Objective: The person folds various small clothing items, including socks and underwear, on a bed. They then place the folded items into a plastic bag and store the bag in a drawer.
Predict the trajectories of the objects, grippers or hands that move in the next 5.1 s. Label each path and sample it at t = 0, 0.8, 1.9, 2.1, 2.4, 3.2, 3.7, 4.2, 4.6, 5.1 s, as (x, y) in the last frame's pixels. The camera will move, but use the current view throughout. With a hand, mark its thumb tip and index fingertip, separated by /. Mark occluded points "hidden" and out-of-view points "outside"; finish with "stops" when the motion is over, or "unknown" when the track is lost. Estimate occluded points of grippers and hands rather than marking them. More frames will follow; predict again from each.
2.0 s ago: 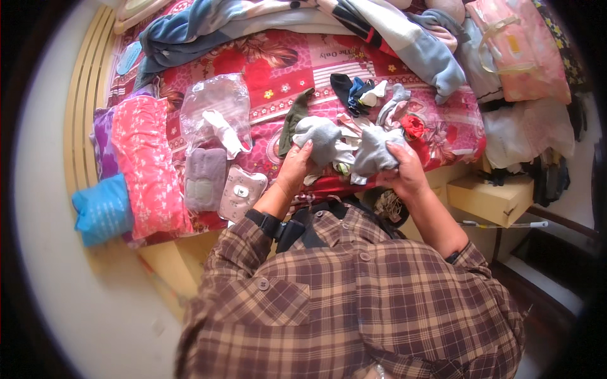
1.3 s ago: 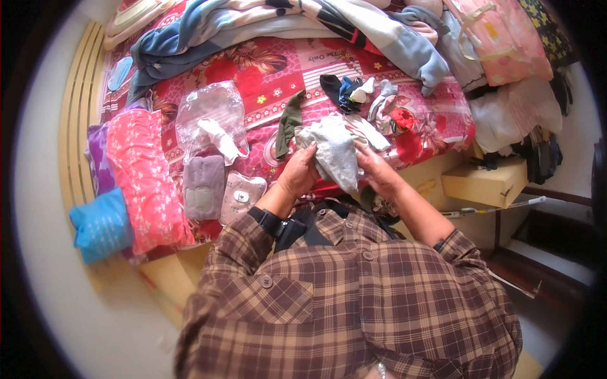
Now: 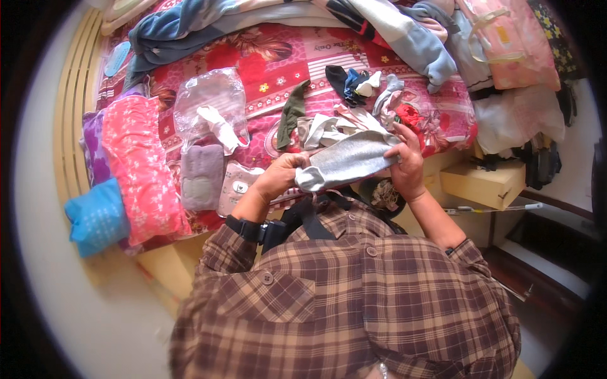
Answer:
grey socks: (347, 159) (393, 218) (389, 279) (389, 279) hidden hidden hidden hidden hidden hidden
light blue sock: (387, 93) (387, 93) (387, 93) (387, 93) (387, 93) (387, 93) (416, 96) (388, 145) (325, 170) (301, 158)
white ribbed sock: (370, 121) (370, 121) (370, 121) (370, 121) (370, 121) (370, 121) (370, 121) (370, 121) (370, 121) (395, 117)
left hand: (313, 172)/(311, 175) (298, 162)/(304, 156) (313, 155)/(320, 152) (297, 158)/(299, 154) (281, 173)/(284, 170) (315, 204)/(316, 200) (349, 142)/(345, 137) (362, 173)/(354, 168) (319, 179)/(317, 182) (299, 171)/(289, 165)
right hand: (393, 152)/(390, 152) (399, 217)/(395, 217) (357, 255)/(357, 254) (367, 228)/(367, 224) (386, 186)/(385, 182) (384, 122)/(386, 112) (425, 114)/(418, 105) (407, 148)/(402, 147) (380, 146)/(377, 130) (376, 129)/(376, 121)

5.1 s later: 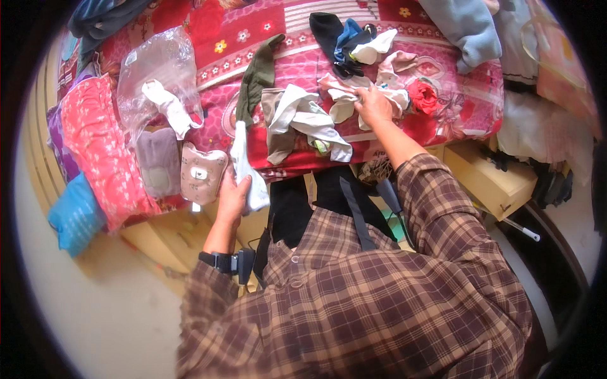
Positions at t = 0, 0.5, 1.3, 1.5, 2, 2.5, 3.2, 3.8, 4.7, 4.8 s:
light blue sock: (246, 171) (235, 122) (228, 127) stops
white ribbed sock: (384, 98) (362, 115) (353, 159) (370, 168) (322, 163) (293, 173) (282, 124) (285, 129) (245, 142) (249, 153)
small white sock: (374, 47) (374, 47) (374, 47) (374, 47) (374, 47) (374, 47) (374, 47) (369, 38) (390, 84) (388, 86)
white ankle sock: hidden hidden (372, 93) (372, 93) (372, 93) (372, 93) (372, 93) (372, 93) (405, 89) (403, 94)
long white sock: (345, 102) (343, 131) (316, 165) (320, 169) (357, 116) stops
pink sock: (334, 85) (323, 132) (306, 201) (319, 200) (374, 135) stops
left hand: (248, 177)/(238, 162) (273, 151)/(257, 132) (301, 190)/(304, 178) (312, 188)/(317, 174) (318, 167)/(325, 162) (261, 155)/(274, 146) (255, 139)/(274, 140) (286, 169)/(280, 153) (223, 175)/(229, 160) (228, 176)/(236, 161)
right hand: (356, 104)/(356, 92) (378, 102)/(366, 100) (360, 162)/(357, 158) (384, 157)/(379, 152) (337, 175)/(329, 166) (329, 183)/(323, 181) (318, 157)/(316, 146) (357, 47)/(370, 36) (400, 84)/(398, 80) (397, 90)/(395, 84)

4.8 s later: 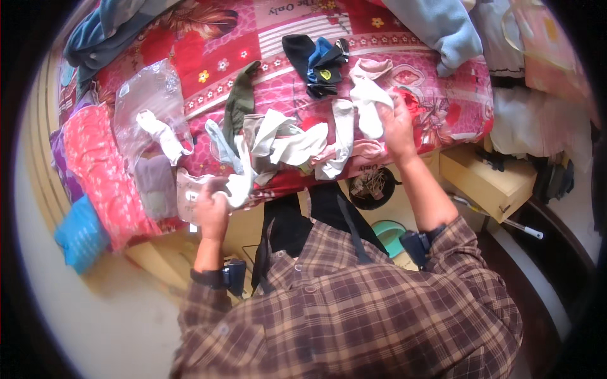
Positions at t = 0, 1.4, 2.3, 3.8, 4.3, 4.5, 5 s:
white ribbed sock: (240, 175) (263, 207) (246, 207) (258, 259) (263, 233) (246, 218) (250, 235)
small white sock: (370, 102) (288, 154) (237, 269) (259, 338) (277, 290) (281, 267) (243, 305)
white ankle sock: (370, 112) (294, 154) (248, 266) (246, 355) (264, 311) (296, 293) (250, 305)
left hand: (224, 195)/(230, 182) (248, 191)/(253, 190) (221, 203)/(213, 189) (242, 263)/(245, 211) (245, 243)/(258, 228) (225, 220)/(239, 210) (257, 208)/(262, 194)
right hand: (375, 106)/(374, 100) (324, 143)/(325, 133) (307, 233)/(293, 225) (337, 242)/(322, 225) (349, 191)/(342, 165) (373, 187)/(369, 160) (276, 266)/(257, 242)

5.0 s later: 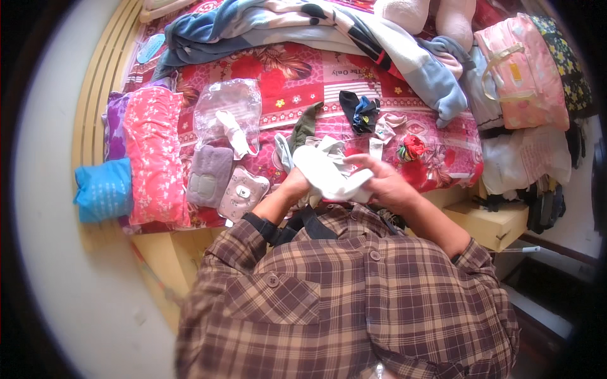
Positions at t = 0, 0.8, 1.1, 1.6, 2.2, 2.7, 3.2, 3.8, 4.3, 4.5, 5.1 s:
white ribbed sock: (327, 177) (332, 187) (338, 189) (361, 176) (355, 184) (332, 180) (321, 195) (240, 167) (308, 202) (305, 215) (328, 194)
small white sock: (340, 182) (330, 185) (335, 188) (354, 177) (354, 186) (329, 183) (328, 188) (227, 138) (226, 145) stops
white ankle sock: (343, 185) (330, 190) (332, 192) (355, 180) (354, 188) (331, 186) (327, 192) (230, 143) stops
left hand: (329, 169)/(333, 163) (339, 178)/(342, 169) (342, 189)/(345, 184) (371, 209)/(369, 203) (329, 183)/(328, 185) (347, 209)/(337, 211) (325, 189)/(325, 189) (230, 157)/(221, 156) (313, 180)/(318, 183) (303, 184)/(309, 190) (286, 186)/(287, 185)
right hand: (355, 177)/(345, 161) (343, 185)/(340, 171) (346, 188)/(343, 180) (366, 162)/(368, 162) (336, 197)/(333, 184) (348, 178)/(349, 175) (349, 195)/(342, 189) (365, 209)/(361, 204) (343, 207)/(335, 173) (332, 219)/(331, 212) (368, 185)/(366, 181)

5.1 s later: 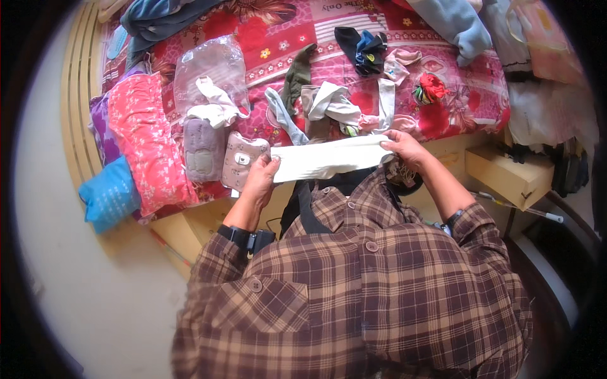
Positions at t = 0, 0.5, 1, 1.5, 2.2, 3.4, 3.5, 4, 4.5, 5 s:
white ribbed sock: (330, 158) (310, 179) (304, 193) (306, 191) (304, 189) (300, 182) (300, 183) (301, 180) (300, 178) (301, 183)
long white sock: (386, 105) (386, 105) (386, 105) (386, 105) (388, 117) (342, 122) stops
off-white sock: (342, 109) (342, 109) (353, 100) (340, 89) stops
pink sock: (400, 124) (400, 124) (400, 124) (400, 124) (400, 124) (383, 118) (382, 118) (408, 128) (374, 107) (373, 115)
pink and green sock: (349, 129) (349, 129) (349, 129) (336, 120) (328, 133) stops
left hand: (277, 156)/(281, 153) (279, 178)/(281, 176) (289, 195)/(288, 189) (292, 193)/(291, 187) (290, 191)/(290, 185) (288, 191)/(287, 184) (287, 191)/(287, 185) (287, 188)/(287, 183) (289, 188)/(288, 183) (292, 194)/(291, 190)
right hand: (379, 142)/(377, 136) (358, 153)/(358, 136) (357, 94)/(357, 97) (344, 139)/(341, 123) (376, 153)/(375, 150) (373, 128)/(375, 119) (372, 127)/(375, 117) (408, 130)/(411, 124) (389, 131)/(380, 112) (368, 68)/(375, 58)

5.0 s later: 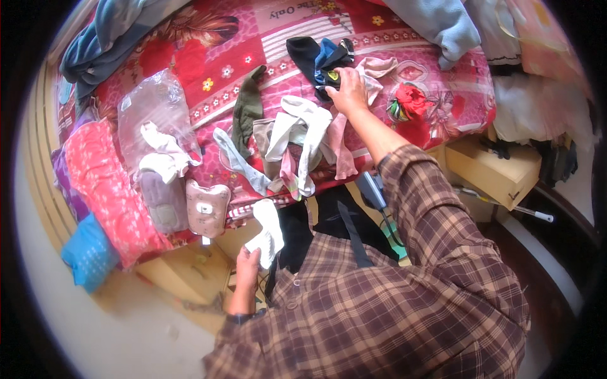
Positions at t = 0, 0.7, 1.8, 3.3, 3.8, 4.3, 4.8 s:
white ribbed sock: (267, 233) (268, 229) (269, 228) (266, 226) (264, 221) stops
pale pink patterned sock: (375, 74) (375, 74) (355, 118) (369, 146) (411, 187) (422, 207) (388, 192)
black sock with yellow smiley: (334, 77) (357, 140) (367, 106) (371, 128) (422, 173) (437, 204) (398, 190)
left hand: (258, 248)/(257, 242) (259, 241)/(258, 233) (259, 240)/(259, 234) (255, 234)/(255, 226) (251, 224)/(253, 219) stops
right hand: (331, 87)/(338, 72) (366, 151)/(365, 148) (358, 157)/(351, 152) (375, 138)/(375, 133) (430, 181)/(423, 172) (436, 206)/(437, 205) (387, 209)/(387, 204)

